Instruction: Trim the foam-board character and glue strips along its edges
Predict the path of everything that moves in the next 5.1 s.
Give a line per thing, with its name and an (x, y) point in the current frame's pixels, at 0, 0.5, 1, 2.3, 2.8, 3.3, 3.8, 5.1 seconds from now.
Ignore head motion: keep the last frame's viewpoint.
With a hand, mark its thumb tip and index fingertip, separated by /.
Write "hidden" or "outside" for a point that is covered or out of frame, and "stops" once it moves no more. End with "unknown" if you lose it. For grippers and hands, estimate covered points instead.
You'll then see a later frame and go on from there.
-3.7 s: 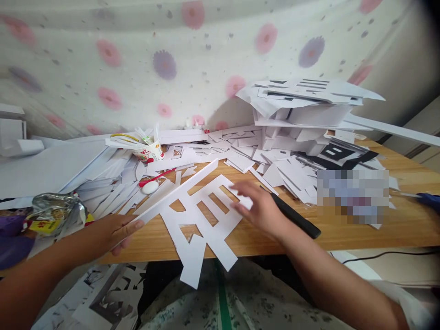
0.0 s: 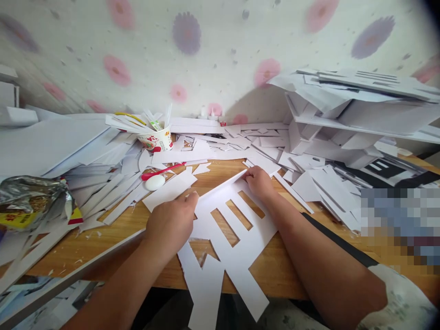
long white foam-board strip: (137, 237) (143, 248) (149, 249) (144, 255) (155, 241) (138, 260) (135, 265) (131, 265)
black utility knife: (338, 241) (338, 241) (338, 241) (338, 241) (325, 231) (232, 226) (210, 221) (209, 237)
left hand: (186, 209)/(192, 208) (191, 221)/(200, 207) (200, 221)/(202, 208) (200, 221)/(205, 212) (200, 222)/(202, 212) (195, 228)/(204, 211) stops
right hand: (250, 179)/(242, 180) (253, 184)/(241, 182) (246, 179)/(241, 182) (248, 178)/(244, 171) (334, 242)/(320, 219) (247, 229)/(231, 208) (228, 216)/(210, 215) (238, 246)/(225, 232)

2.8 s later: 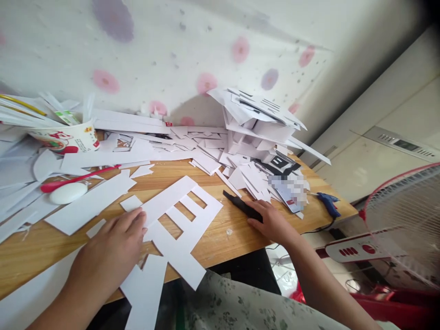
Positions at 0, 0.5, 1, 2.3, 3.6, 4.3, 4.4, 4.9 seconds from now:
long white foam-board strip: (72, 266) (41, 300) (33, 311) (25, 312) outside (121, 304) (122, 303) (116, 267)
black utility knife: (246, 209) (158, 223) (130, 223) (137, 236) (254, 207) stops
left hand: (140, 227)/(144, 217) (134, 235)/(146, 216) (132, 241)/(147, 216) (134, 237)/(145, 213) (139, 252)/(139, 239) (145, 288)/(133, 285) (141, 291)/(129, 277) (141, 266)/(113, 240)
right hand: (251, 215)/(245, 202) (187, 220)/(174, 205) (169, 213)/(151, 217) (178, 236)/(167, 229) (171, 248)/(162, 200) (168, 301)/(153, 224) (169, 311)/(151, 226) (186, 249)/(185, 194)

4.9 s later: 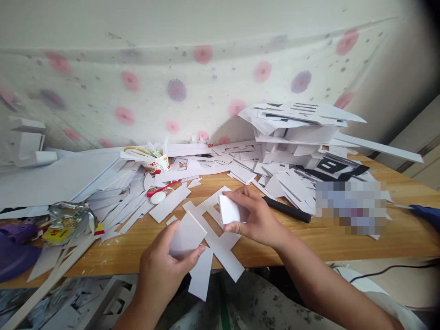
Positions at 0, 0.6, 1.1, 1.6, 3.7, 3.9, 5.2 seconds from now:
long white foam-board strip: (184, 240) (172, 250) (216, 246) (164, 230) (201, 263) (209, 257) (212, 251)
short white foam-board strip: (232, 210) (215, 225) (218, 219) (231, 219) (222, 247) (222, 249) (227, 238)
left hand: (197, 243)/(182, 224) (178, 256)/(182, 220) (177, 307)/(185, 258) (138, 279)/(143, 253) (186, 282)/(187, 245) (207, 278)/(209, 238) (213, 268)/(216, 234)
right hand: (223, 233)/(222, 196) (202, 260)/(198, 203) (268, 227)/(261, 217) (248, 222)/(240, 203) (235, 243)/(234, 217) (230, 250)/(229, 220) (225, 259)/(230, 210)

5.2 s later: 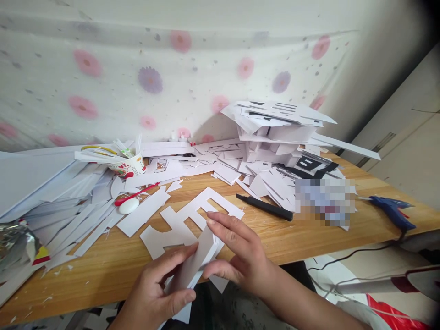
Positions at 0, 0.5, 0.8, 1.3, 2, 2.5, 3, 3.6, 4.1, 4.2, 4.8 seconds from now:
long white foam-board strip: (190, 273) (187, 278) (185, 281) (171, 295) (158, 313) outside outside outside hidden hidden outside
short white foam-board strip: (210, 252) (208, 253) (208, 252) (201, 253) (195, 268) (194, 271) (197, 280) (130, 240) hidden (116, 225) (157, 193)
left hand: (193, 290)/(197, 247) (191, 286)/(197, 246) (192, 281)/(197, 244) (192, 278)/(203, 240) (191, 306)/(192, 261) (188, 314)/(192, 236) (197, 309)/(200, 245) (132, 295)/(159, 225) unknown
right hand: (205, 284)/(211, 223) (203, 275)/(208, 222) (204, 267)/(207, 220) (205, 237)/(205, 217) (196, 264)/(197, 229) (192, 281)/(189, 226) (197, 303)/(194, 219) (186, 292)/(182, 237) (189, 279)/(200, 216) (230, 251)/(250, 168) (245, 213)/(242, 200)

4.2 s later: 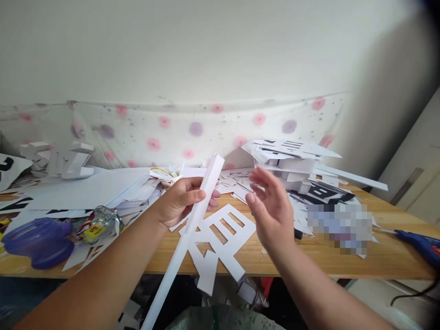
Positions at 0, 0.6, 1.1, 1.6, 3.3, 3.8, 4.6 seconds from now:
long white foam-board strip: (182, 246) (196, 230) (197, 216) (199, 216) (199, 210) (198, 211) (190, 225)
short white foam-board strip: (206, 186) (214, 182) (212, 172) (216, 173) (208, 169) (205, 170) (202, 178)
black utility knife: (296, 233) (277, 225) (269, 220) (230, 210) (267, 229) (268, 224) (268, 224)
left hand: (208, 195)/(218, 188) (214, 180)/(231, 180) (215, 169)/(229, 173) (219, 168)/(231, 173) (205, 165)/(225, 170) (205, 167)/(225, 170) (201, 167)/(221, 170)
right hand: (241, 197)/(250, 173) (258, 225)/(256, 215) (262, 214)/(258, 209) (230, 216)/(221, 204) (258, 228)/(256, 224) (237, 214)/(234, 209) (202, 199)/(193, 207)

